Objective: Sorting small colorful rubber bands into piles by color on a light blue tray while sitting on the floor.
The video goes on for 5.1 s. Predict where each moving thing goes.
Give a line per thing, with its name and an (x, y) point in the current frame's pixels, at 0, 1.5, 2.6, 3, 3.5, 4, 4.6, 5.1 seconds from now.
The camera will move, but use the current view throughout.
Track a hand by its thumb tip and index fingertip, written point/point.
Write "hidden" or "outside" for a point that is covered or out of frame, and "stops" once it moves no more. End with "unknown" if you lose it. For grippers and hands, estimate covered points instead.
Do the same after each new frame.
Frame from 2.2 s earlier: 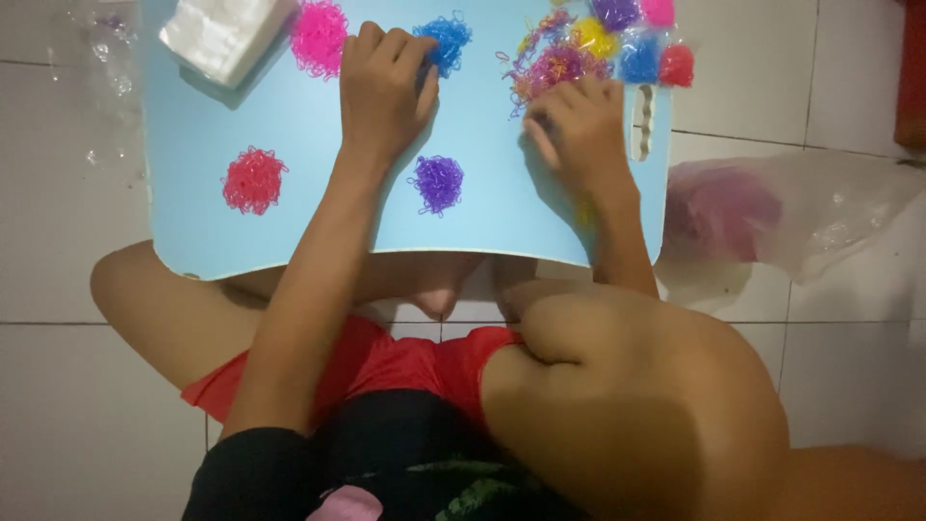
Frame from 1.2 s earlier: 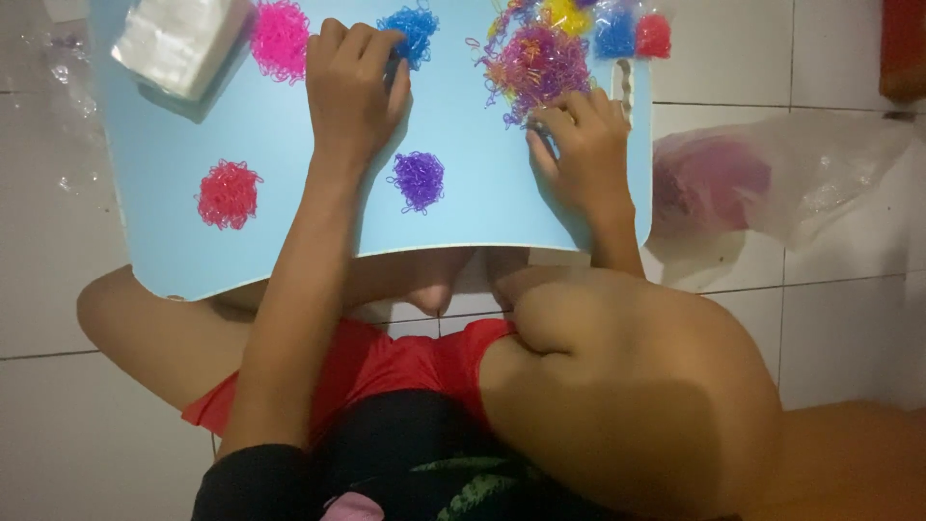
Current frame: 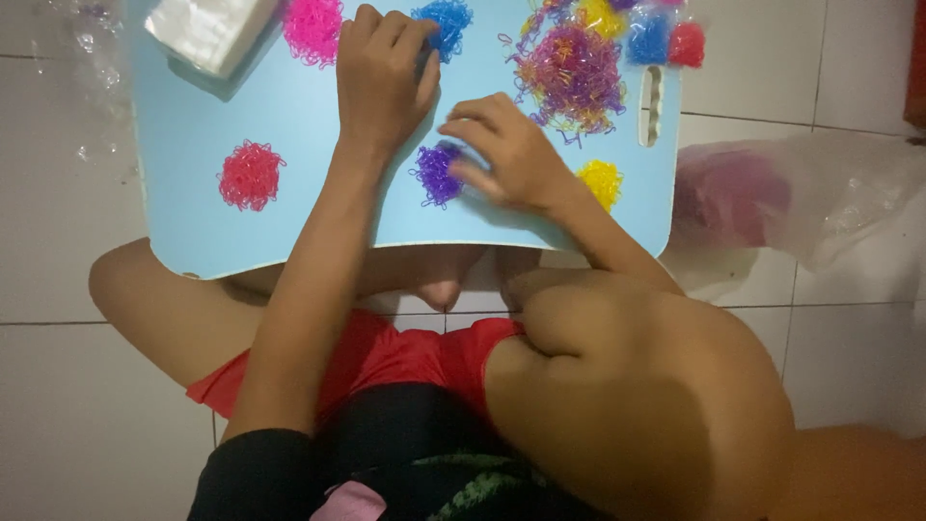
left hand: (427, 49)/(433, 27) (427, 45)/(433, 26) (426, 44)/(433, 25) (429, 44)/(432, 26) (428, 44)/(434, 25) (482, 14)/(486, 9) (463, 60)/(469, 59) (253, 106)/(252, 102)
right hand: (453, 163)/(443, 132) (590, 71)/(597, 60) (570, 76)/(579, 69) (585, 55)/(593, 51) (583, 53)/(590, 45) (584, 49)/(595, 41) (590, 52)/(597, 47) (625, 58)/(632, 53)

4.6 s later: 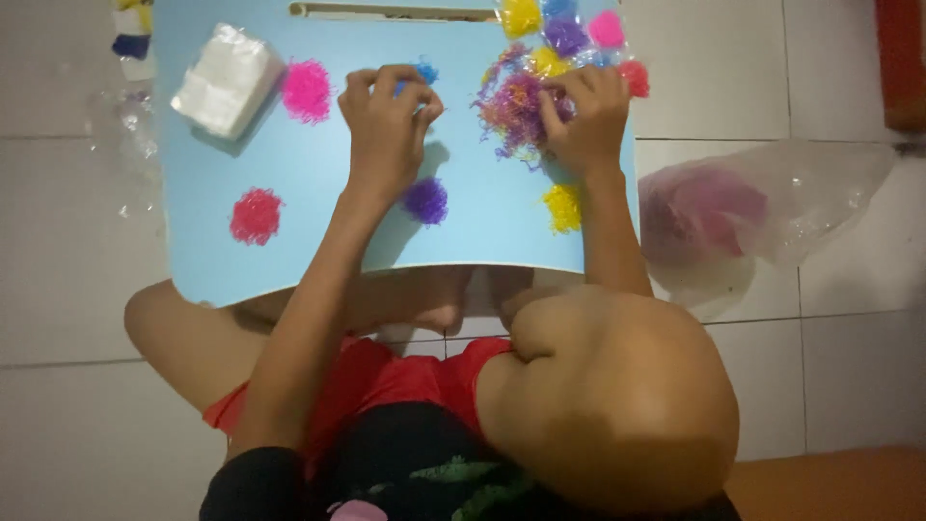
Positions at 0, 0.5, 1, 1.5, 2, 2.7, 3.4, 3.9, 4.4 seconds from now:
left hand: (430, 108)/(434, 107) (254, 160)/(251, 156) (223, 167)/(231, 160) (318, 165)/(232, 115) (264, 162)/(258, 152) (389, 158)/(382, 129) (471, 197)/(458, 134) (471, 197)/(456, 135) (467, 192)/(449, 141)
right hand: (542, 91)/(547, 86) (569, 93)/(572, 88) (569, 103)/(570, 100) (572, 108)/(571, 108) (563, 109)/(563, 106) (545, 112)/(544, 115) (557, 57)/(555, 52) (512, 79)/(516, 61) (544, 74)/(546, 62)

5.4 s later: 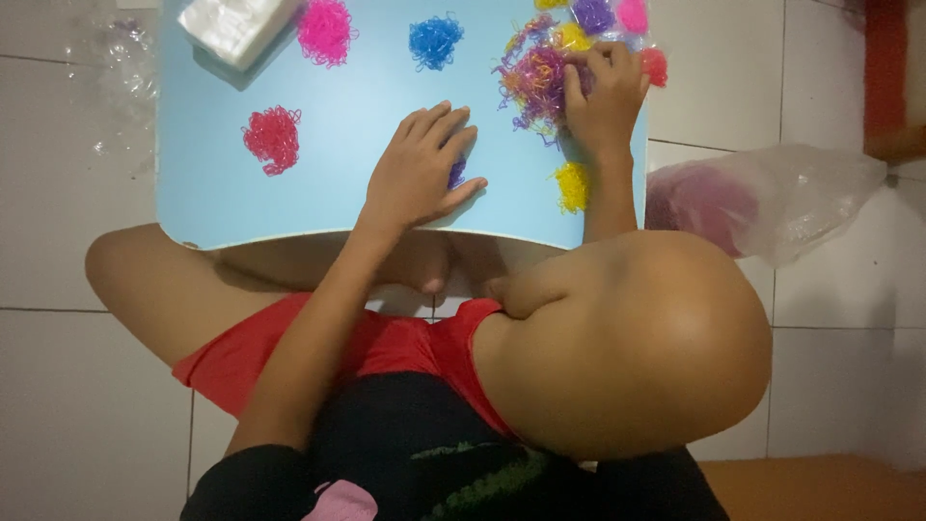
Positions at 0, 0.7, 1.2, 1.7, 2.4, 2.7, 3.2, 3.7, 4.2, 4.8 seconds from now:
pink rubber band: hidden (571, 62) (573, 61) (576, 69) (554, 70) (535, 79) (395, 53) (319, 20) hidden hidden
left hand: (482, 178)/(471, 132) (481, 179)/(471, 131) (482, 178)/(469, 130) (481, 178)/(471, 132) (487, 123)/(484, 85) (530, 83)/(525, 73) (389, 49)/(396, 48) (319, 27)/(321, 26) (310, 58)/(308, 5) (336, 52)/(320, 8)
right hand: (568, 66)/(569, 57) (575, 67)/(577, 61) (573, 66)/(573, 62) (579, 69)/(582, 71) (546, 69)/(552, 60) (529, 82)/(541, 73) (539, 75)/(548, 61) stops

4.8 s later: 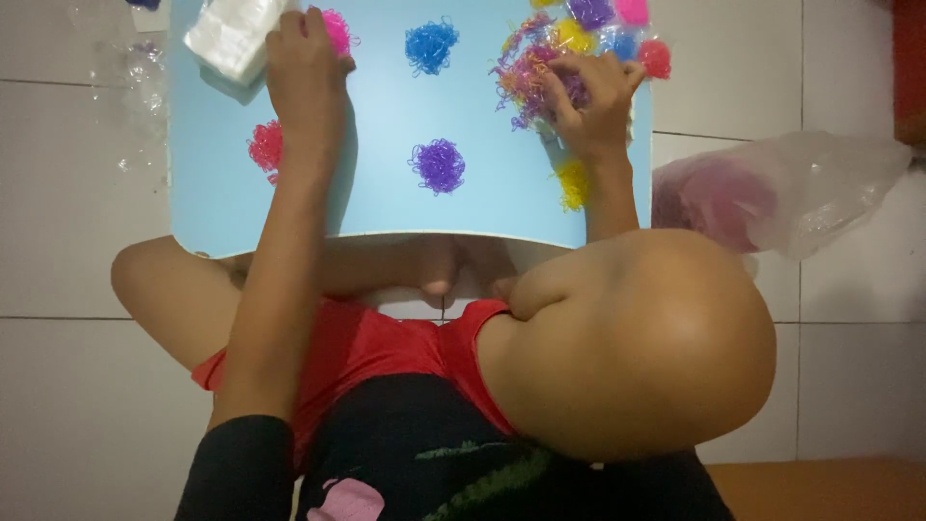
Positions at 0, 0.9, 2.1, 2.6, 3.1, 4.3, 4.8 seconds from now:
left hand: (337, 61)/(320, 20) (425, 107)/(427, 101) stops
right hand: (538, 74)/(548, 64) (541, 96)/(535, 88) (578, 79)/(574, 64) (574, 70)/(570, 59) (543, 25)/(549, 12) (533, 30)/(548, 28) (546, 39)/(552, 25)

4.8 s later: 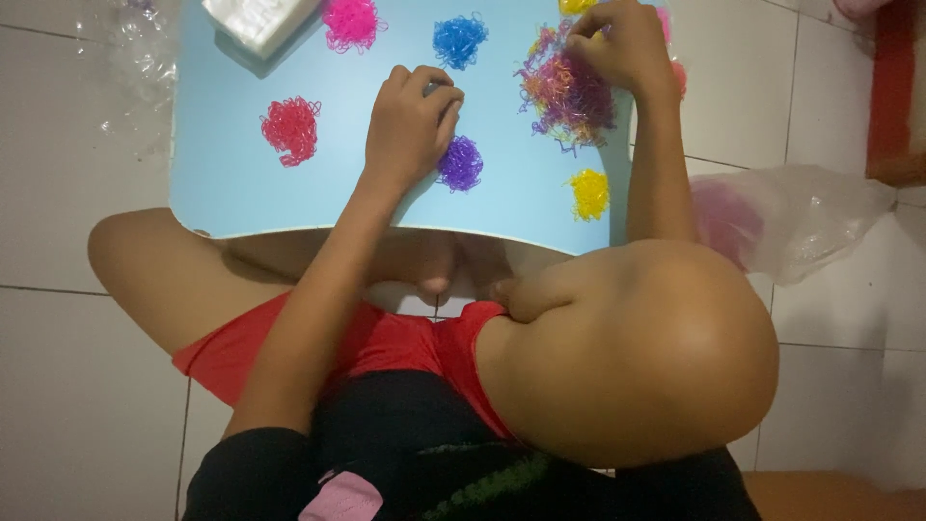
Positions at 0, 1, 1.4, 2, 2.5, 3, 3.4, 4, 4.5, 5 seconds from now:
yellow rubber band: (570, 35) (573, 28) (543, 32) (500, 14) (604, 134) hidden hidden hidden hidden hidden
left hand: (452, 101)/(456, 99) (451, 100)/(454, 99) (452, 99)/(454, 96) (450, 100)/(453, 98) (471, 121)/(460, 100) (470, 116)/(462, 101) (467, 117)/(462, 105) (467, 116)/(460, 103) (474, 120)/(467, 109) (505, 195)/(495, 122)
right hand: (571, 42)/(577, 29) (580, 29)/(576, 14) (544, 34)/(547, 32) (501, 22)/(497, 11) (613, 147)/(608, 130) (585, 129)/(594, 129) (603, 132)/(604, 130) (575, 180)/(589, 148) (580, 179)/(587, 163) (576, 177)/(591, 148)

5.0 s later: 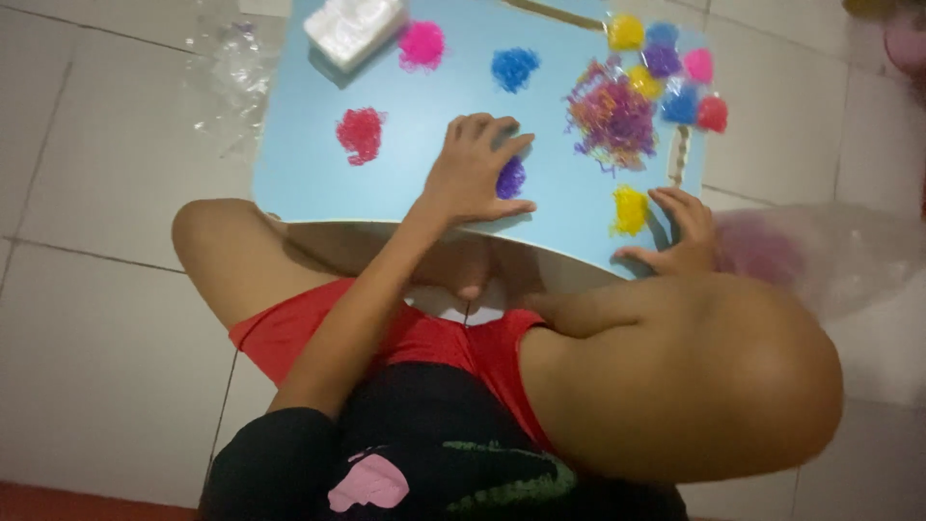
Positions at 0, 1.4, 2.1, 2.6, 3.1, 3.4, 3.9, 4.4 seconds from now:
left hand: (537, 207)/(531, 139) (521, 194)/(521, 146) (521, 194)/(520, 150) (519, 193)/(547, 152) (517, 189)/(531, 144) (517, 179)/(518, 161) stops
right hand: (607, 194)/(623, 168) (612, 164)/(615, 169) (605, 160)/(609, 168) (624, 170)/(618, 159) (632, 175)/(627, 166) (626, 172)/(626, 169) (618, 112)/(623, 93) (622, 107)/(630, 105)

